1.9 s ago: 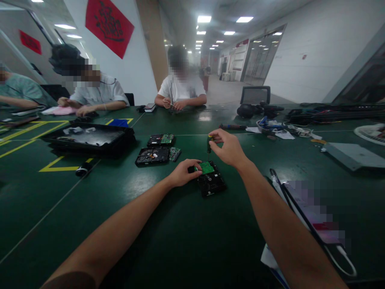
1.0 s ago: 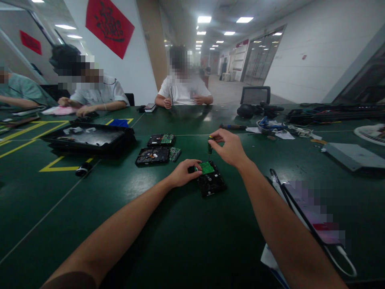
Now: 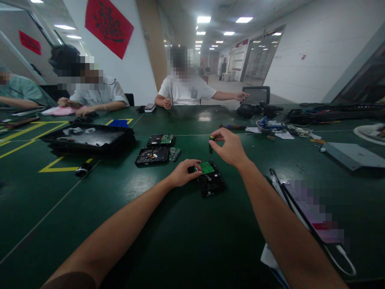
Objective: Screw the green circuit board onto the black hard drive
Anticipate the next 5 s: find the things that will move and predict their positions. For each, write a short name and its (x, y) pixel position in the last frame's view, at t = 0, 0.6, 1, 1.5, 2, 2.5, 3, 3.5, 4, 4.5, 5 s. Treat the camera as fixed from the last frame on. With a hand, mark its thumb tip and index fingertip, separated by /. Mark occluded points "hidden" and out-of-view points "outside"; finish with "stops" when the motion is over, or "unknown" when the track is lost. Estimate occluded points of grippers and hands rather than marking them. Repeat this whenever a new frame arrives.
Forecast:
yellow and black screwdriver: (211, 146) (209, 147) (210, 146) (213, 146) (215, 141) (218, 160) hidden hidden hidden hidden hidden
black hard drive with green circuit board: (209, 178) (209, 178) (209, 178) (209, 178) (209, 178) (209, 178) (209, 178) (209, 178) (210, 176) (206, 172) (206, 168)
left hand: (201, 173)/(201, 170) (201, 173)/(201, 170) (201, 173)/(202, 170) (201, 173)/(201, 171) (201, 173)/(202, 170) (201, 173)/(202, 170) (201, 173)/(201, 170) (207, 192)/(203, 163) (207, 197)/(204, 162) (199, 187)/(201, 160) (202, 182)/(200, 160)
right hand: (211, 141)/(211, 137) (210, 140)/(211, 139) (210, 140)/(211, 139) (209, 142)/(210, 137) (211, 138)/(212, 134) (210, 162)/(220, 166) (207, 167)/(219, 173) (207, 168)/(220, 173) (227, 156)/(230, 160) (229, 165)/(230, 163) (233, 164)/(231, 162)

